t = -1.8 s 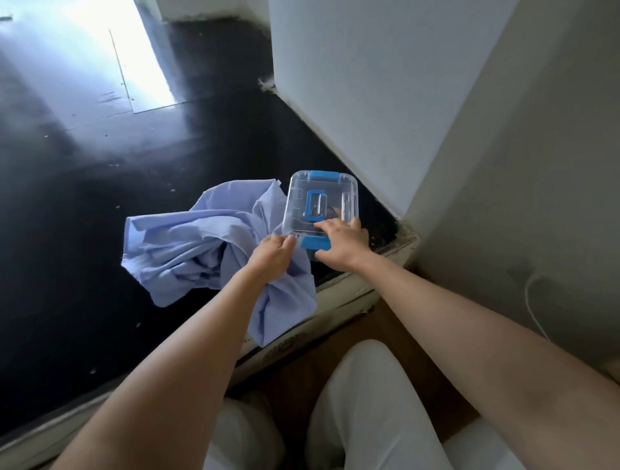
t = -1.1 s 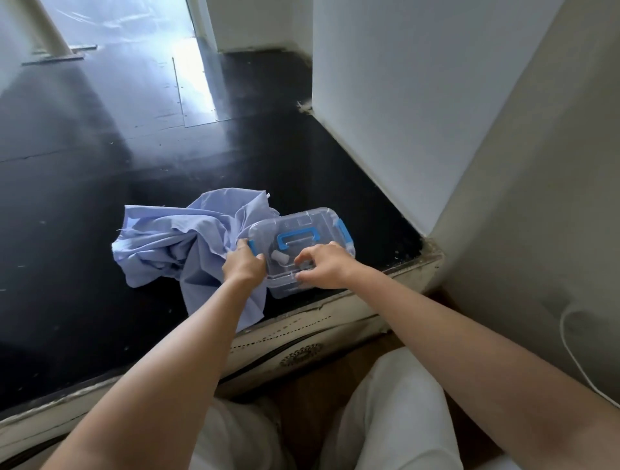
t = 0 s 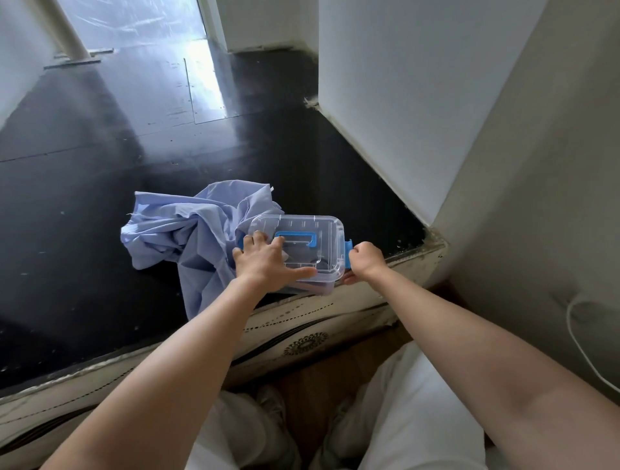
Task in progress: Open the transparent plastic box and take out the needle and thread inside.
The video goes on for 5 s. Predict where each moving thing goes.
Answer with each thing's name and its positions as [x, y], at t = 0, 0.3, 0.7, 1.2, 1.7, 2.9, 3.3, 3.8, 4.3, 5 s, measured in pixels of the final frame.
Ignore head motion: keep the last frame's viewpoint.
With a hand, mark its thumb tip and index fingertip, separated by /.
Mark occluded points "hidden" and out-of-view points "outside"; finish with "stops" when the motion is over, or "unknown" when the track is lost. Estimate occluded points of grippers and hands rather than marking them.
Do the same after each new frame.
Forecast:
transparent plastic box with blue latches: [300, 260] [301, 258] [299, 264] [300, 252] [312, 235] [324, 259] [330, 246] [314, 225] [305, 229] [313, 223]
transparent lid with blue handle: [300, 246] [299, 240] [298, 234] [347, 162] [396, 218] [380, 223] stops
spool of white thread: [291, 239] [291, 239] [291, 239] [291, 239] [291, 239] [291, 239] [291, 239] [291, 239] [291, 239] [291, 191]
left hand: [315, 270]/[284, 238] [307, 271]/[287, 236] [303, 258]/[278, 231] [322, 272]/[299, 265] [325, 250]/[309, 260] [258, 259]/[242, 255] [237, 255]/[213, 237] [233, 263]/[228, 259] [232, 256]/[219, 247] [282, 207]/[282, 205]
right hand: [352, 249]/[348, 258] [337, 260]/[325, 246] [326, 265]/[325, 244] [393, 185]/[385, 197] [432, 239]/[415, 247] [373, 236]/[376, 241] [381, 234]/[379, 236] [342, 236]/[348, 241] [315, 244]/[328, 261] [302, 237]/[301, 228]

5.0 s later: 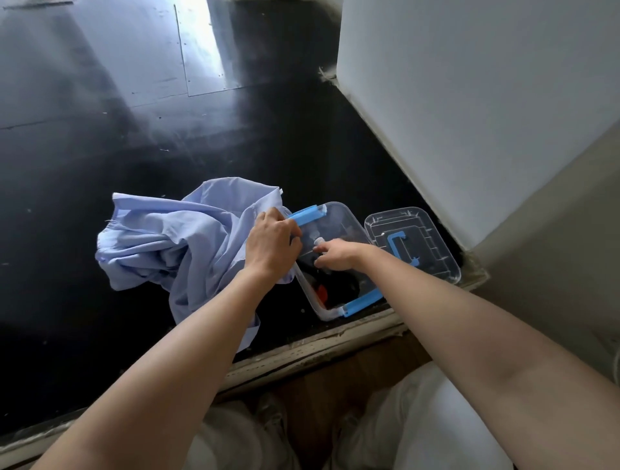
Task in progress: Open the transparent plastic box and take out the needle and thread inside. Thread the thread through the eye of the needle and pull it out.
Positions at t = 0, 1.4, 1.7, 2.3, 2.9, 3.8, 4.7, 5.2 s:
transparent plastic box with blue latches: [329, 266] [329, 266] [329, 266] [329, 266] [338, 266] [319, 233] stops
transparent lid with blue handle: [413, 246] [413, 246] [413, 246] [413, 246] [413, 246] [413, 253] [350, 294] [335, 290]
spool of white thread: [320, 243] [358, 340] [394, 332] [401, 319] [444, 302] [430, 289] [349, 324] [330, 312]
left hand: [297, 230]/[297, 225] [334, 271]/[334, 278] [362, 266]/[359, 276] [368, 271]/[368, 274] [402, 299]/[382, 276] [390, 302]/[400, 279] [299, 309]/[310, 275] [299, 296]/[295, 270]
right hand: [319, 264]/[316, 248] [382, 251]/[371, 253] [365, 279]/[370, 273] [419, 252]/[404, 256] [425, 256]/[420, 263] [422, 269]/[418, 281] [344, 303]/[346, 304] [327, 295]/[330, 291]

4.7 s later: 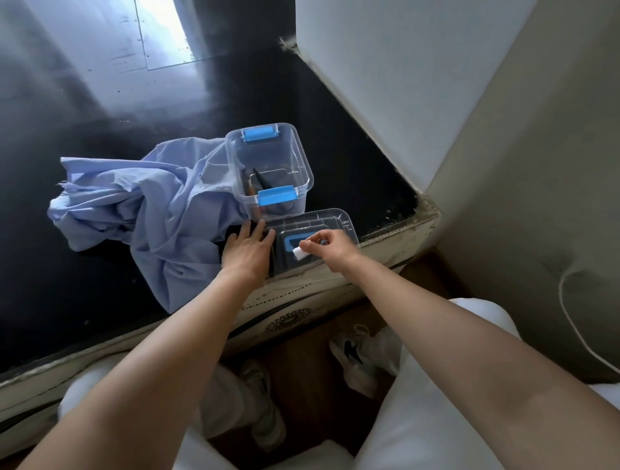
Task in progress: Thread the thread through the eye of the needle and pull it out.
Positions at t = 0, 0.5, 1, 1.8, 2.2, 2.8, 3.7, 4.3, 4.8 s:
transparent lid with blue handle: [310, 237] [294, 234] [291, 250] stops
spool of white thread: [300, 252] [285, 247] [291, 241] stops
thin metal sewing needle: hidden hidden hidden hidden hidden hidden hidden [273, 216] [276, 231]
left hand: [261, 255]/[271, 223] [260, 242]/[255, 219] [279, 226]/[284, 219] [294, 235]/[290, 230] [286, 238]/[285, 224] [273, 240]/[273, 236] [281, 234]/[282, 240] [277, 225]/[278, 228] [280, 232]/[280, 235]
right hand: [301, 241]/[304, 244] [285, 236]/[290, 236] [322, 224]/[309, 225] [299, 239]/[298, 226] [293, 236]/[295, 239] [309, 233]/[299, 229] [297, 238]/[295, 240] [285, 229]/[282, 220] [298, 216]/[298, 220]

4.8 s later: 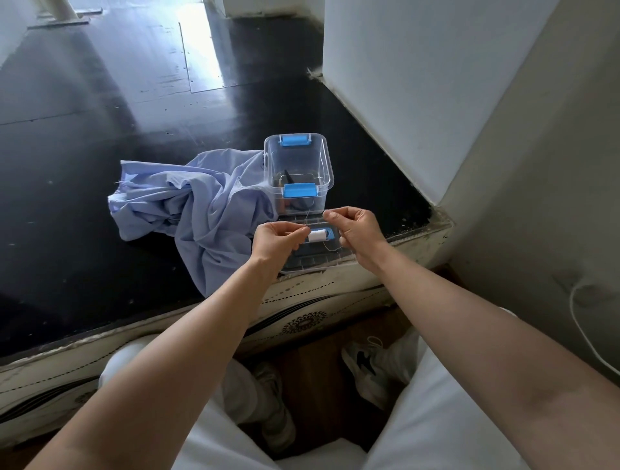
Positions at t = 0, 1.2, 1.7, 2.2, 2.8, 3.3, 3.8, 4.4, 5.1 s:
thin metal sewing needle: [306, 226] [308, 242] [314, 231] [312, 250] stops
left hand: [309, 227]/[309, 230] [309, 230]/[308, 227] [314, 230]/[313, 230] [322, 236]/[324, 231] [316, 240]/[316, 234] [318, 239]/[318, 232] [317, 240]/[317, 234] stops
right hand: [325, 214]/[325, 218] [322, 228]/[322, 231] [319, 232]/[319, 233] [322, 222]/[321, 224] [323, 224]/[323, 229] [324, 227]/[322, 230] stops

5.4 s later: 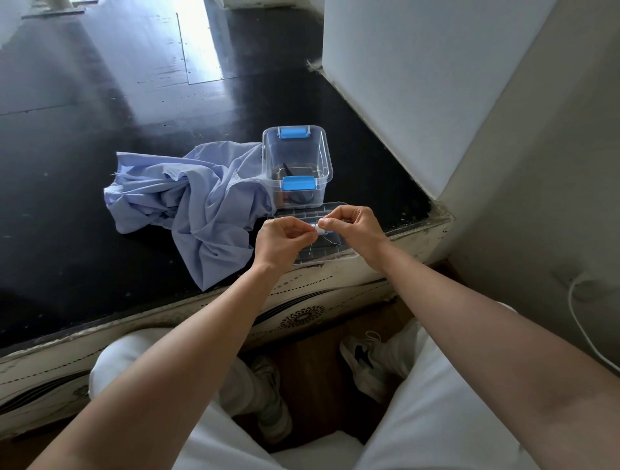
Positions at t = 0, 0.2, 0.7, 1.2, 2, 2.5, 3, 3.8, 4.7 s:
thin metal sewing needle: [312, 244] [312, 245] [313, 245] [313, 245] hidden hidden hidden hidden [322, 230]

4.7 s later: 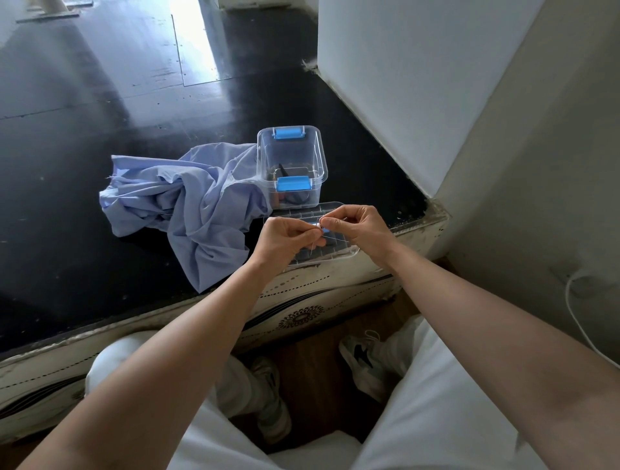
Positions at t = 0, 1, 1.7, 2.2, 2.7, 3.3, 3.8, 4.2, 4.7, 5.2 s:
thin metal sewing needle: [317, 231] [316, 233] [315, 233] [317, 233] [308, 219] [310, 217] [312, 215] [312, 222] [312, 231] [313, 237]
left hand: [319, 233]/[321, 230] [317, 234]/[319, 229] [318, 235]/[319, 230] [320, 236]/[322, 230] [308, 223]/[307, 217] [315, 222]/[314, 220] [310, 223]/[310, 216] [315, 221]/[316, 219] [311, 221]/[313, 218] [316, 227]/[315, 223]

